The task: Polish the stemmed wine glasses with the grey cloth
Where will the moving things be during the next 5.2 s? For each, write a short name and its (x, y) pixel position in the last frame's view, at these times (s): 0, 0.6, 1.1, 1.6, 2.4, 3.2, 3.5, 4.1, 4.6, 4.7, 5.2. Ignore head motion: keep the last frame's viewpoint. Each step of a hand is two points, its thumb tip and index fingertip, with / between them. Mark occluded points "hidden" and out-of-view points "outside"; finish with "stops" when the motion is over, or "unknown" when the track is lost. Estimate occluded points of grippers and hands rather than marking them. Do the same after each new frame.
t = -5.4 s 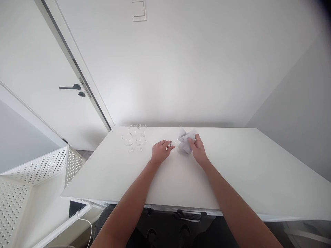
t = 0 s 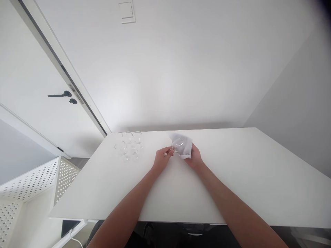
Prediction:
grey cloth: (183, 146) (183, 144) (179, 147) (174, 151) (174, 154) (173, 158) (177, 162) (173, 155) stops
stemmed wine glass: (176, 148) (177, 147) (175, 148) (171, 145) (167, 148) (166, 147) (168, 148) (167, 147) stops
left hand: (173, 150)/(175, 149) (173, 149)/(175, 149) (175, 151)/(174, 149) (173, 150)/(173, 153) (169, 147)/(168, 140) (167, 148)/(166, 139) stops

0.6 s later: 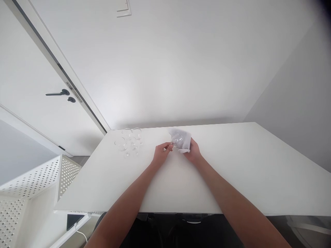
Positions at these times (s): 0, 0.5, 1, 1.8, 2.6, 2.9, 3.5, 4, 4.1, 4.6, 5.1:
grey cloth: (182, 140) (177, 143) (173, 146) (173, 150) (171, 153) (175, 157) (171, 150) (173, 152) (173, 153) (171, 152) (185, 140)
stemmed wine glass: (175, 143) (173, 144) (170, 142) (166, 144) (165, 143) (167, 144) (165, 143) (166, 143) (166, 143) (164, 143) (162, 140)
left hand: (172, 145)/(174, 145) (173, 147)/(172, 145) (172, 146)/(171, 148) (167, 143)/(166, 136) (165, 144)/(164, 135) (165, 144)/(166, 136) (164, 142)/(164, 135) (164, 143)/(165, 135) (164, 143)/(165, 135) (164, 144)/(164, 135) (158, 140)/(157, 132)

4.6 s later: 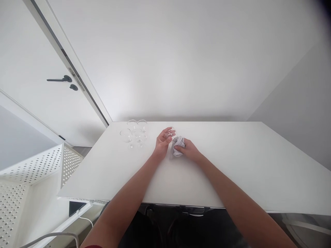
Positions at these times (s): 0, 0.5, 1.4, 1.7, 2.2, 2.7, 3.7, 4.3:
grey cloth: (177, 146) (191, 135) (191, 136) (188, 137) (189, 136) (190, 136) (182, 150) (177, 153)
left hand: (171, 137)/(171, 129) (166, 133)/(163, 126) (176, 139)/(171, 130) (176, 139)/(172, 129) (176, 139)/(172, 129) (175, 138)/(171, 129) (174, 137)/(168, 126) (176, 139)/(168, 125)
right hand: (175, 145)/(175, 145) (197, 129)/(190, 131) (188, 134)/(189, 133) (188, 133)/(187, 132) (188, 134)/(188, 133) (189, 134)/(188, 132) (183, 150)/(175, 142) (180, 154)/(170, 145)

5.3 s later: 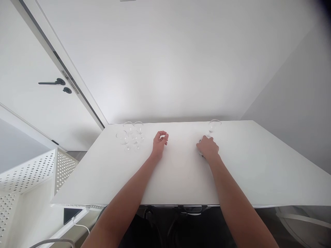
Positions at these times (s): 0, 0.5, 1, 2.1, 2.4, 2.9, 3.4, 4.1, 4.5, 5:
grey cloth: (200, 146) (180, 142) (174, 140) (177, 148) (184, 137) (184, 138) (180, 139) (180, 143) (177, 138) (175, 140)
stemmed wine glass: (139, 130) (139, 130) (139, 130) (139, 130) (143, 130) (163, 133) (169, 135) (171, 138) stops
right hand: (199, 144)/(203, 142) (181, 139)/(179, 138) (181, 133)/(178, 134) (179, 141)/(179, 140) (188, 132)/(187, 131) (190, 131)/(190, 130) (182, 138)/(182, 128) (182, 139)/(178, 129) (182, 145)/(174, 132) (180, 146)/(173, 132)

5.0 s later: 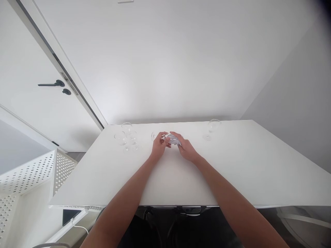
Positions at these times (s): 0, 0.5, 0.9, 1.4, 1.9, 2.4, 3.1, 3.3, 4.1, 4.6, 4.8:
grey cloth: (174, 140) (174, 139) (177, 138) (177, 138) (178, 138) (182, 140) (183, 138) (180, 140) stops
stemmed wine glass: (167, 138) (168, 138) (170, 138) (170, 137) (171, 138) (173, 139) (174, 135) (176, 140) (175, 137) stops
left hand: (169, 137)/(169, 134) (169, 137)/(169, 134) (171, 139)/(171, 133) (171, 138)/(170, 134) (172, 140)/(170, 133) (166, 136)/(168, 135) (171, 140)/(172, 143) (174, 143)/(173, 147) (172, 140)/(173, 142) (172, 140)/(170, 140) (172, 141)/(169, 141)
right hand: (179, 146)/(172, 132) (179, 146)/(173, 132) (182, 145)/(177, 130) (182, 145)/(176, 132) (180, 142)/(175, 133) (181, 139)/(180, 133) (188, 130)/(185, 132) (185, 131)/(181, 133) stops

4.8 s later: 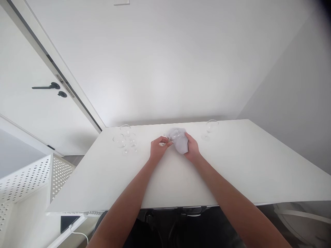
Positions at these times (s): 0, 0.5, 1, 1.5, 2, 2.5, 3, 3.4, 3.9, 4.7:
grey cloth: (179, 141) (178, 140) (179, 141) (182, 140) (181, 141) (175, 141) (175, 140) (172, 150) (171, 151) (170, 153)
stemmed wine glass: (173, 138) (172, 139) (171, 138) (176, 141) (178, 143) (171, 139) (168, 136) (167, 138) stops
left hand: (172, 143)/(168, 143) (170, 142)/(166, 142) (171, 142)/(167, 143) (174, 143)/(175, 150) (174, 144)/(176, 152) (171, 143)/(171, 142) (168, 139)/(169, 139) (162, 135)/(167, 133) stops
right hand: (184, 133)/(181, 134) (184, 133)/(180, 134) (184, 133)/(181, 134) (188, 131)/(185, 133) (189, 132)/(185, 135) (178, 137)/(173, 138) (173, 145)/(171, 140) (173, 144)/(170, 146) stops

